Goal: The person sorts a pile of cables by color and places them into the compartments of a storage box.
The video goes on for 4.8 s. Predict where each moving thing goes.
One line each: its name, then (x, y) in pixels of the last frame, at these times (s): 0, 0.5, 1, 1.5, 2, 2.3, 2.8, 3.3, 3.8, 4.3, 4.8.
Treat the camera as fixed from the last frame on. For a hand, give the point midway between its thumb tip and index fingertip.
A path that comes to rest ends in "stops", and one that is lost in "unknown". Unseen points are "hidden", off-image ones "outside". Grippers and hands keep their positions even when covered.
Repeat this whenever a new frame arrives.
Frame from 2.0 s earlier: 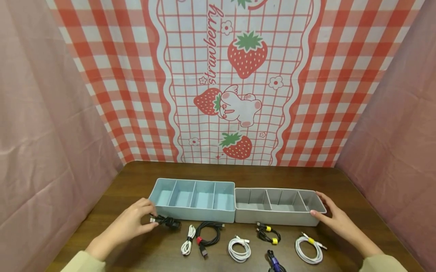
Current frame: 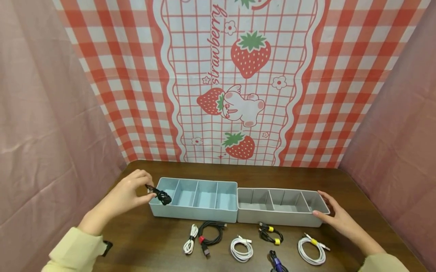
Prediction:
bundled black cable: (161, 196) (163, 184) (164, 184) (163, 185) (168, 187) (169, 185) (170, 186) (168, 189) (167, 192) (166, 196) (166, 196)
left hand: (159, 191) (161, 183) (163, 180) (165, 181) (170, 182) (172, 181) (170, 182) (165, 187) (163, 190) (165, 190) (167, 190)

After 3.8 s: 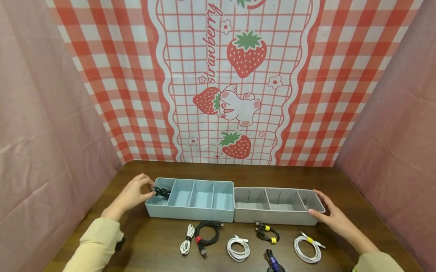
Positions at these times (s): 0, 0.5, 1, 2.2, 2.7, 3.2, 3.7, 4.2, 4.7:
left hand: (159, 190) (161, 190) (163, 190) (176, 193) (183, 199) (193, 207) (200, 217) (205, 226) (206, 234)

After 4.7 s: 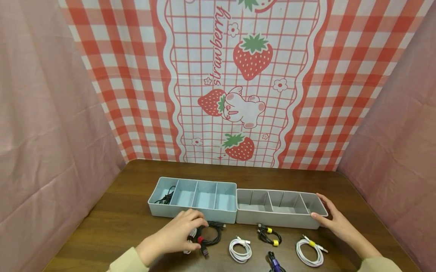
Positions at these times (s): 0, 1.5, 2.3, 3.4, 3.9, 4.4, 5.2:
black cable with red tie: (210, 235) (209, 235) (209, 236) (207, 231) (204, 226) (201, 218) (196, 203)
left hand: (209, 235) (206, 242) (207, 240) (207, 230) (205, 224) (203, 217) (198, 202)

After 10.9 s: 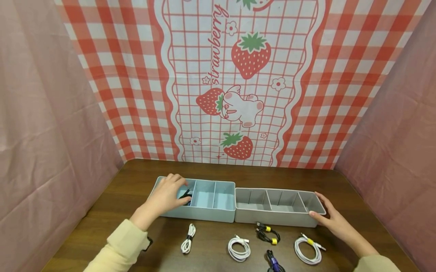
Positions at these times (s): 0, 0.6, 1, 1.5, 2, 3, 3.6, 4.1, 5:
left hand: (194, 192) (204, 195) (215, 198) (229, 207) (247, 225) (269, 244) (275, 251) (277, 255) (274, 257)

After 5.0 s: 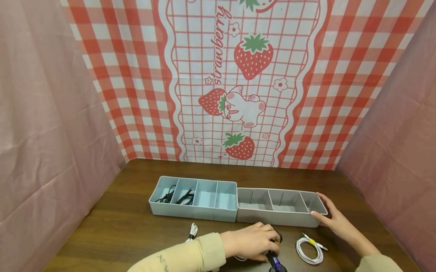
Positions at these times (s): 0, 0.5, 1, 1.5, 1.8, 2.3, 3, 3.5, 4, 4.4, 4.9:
black cable with purple tie: (275, 262) (274, 264) (274, 262) (271, 260) (269, 259) (268, 255) (266, 251) (267, 247) (263, 236) (261, 229) (254, 218)
left hand: (275, 256) (272, 257) (273, 255) (273, 252) (272, 252) (271, 248) (270, 245) (269, 242) (264, 231) (262, 224) (254, 212)

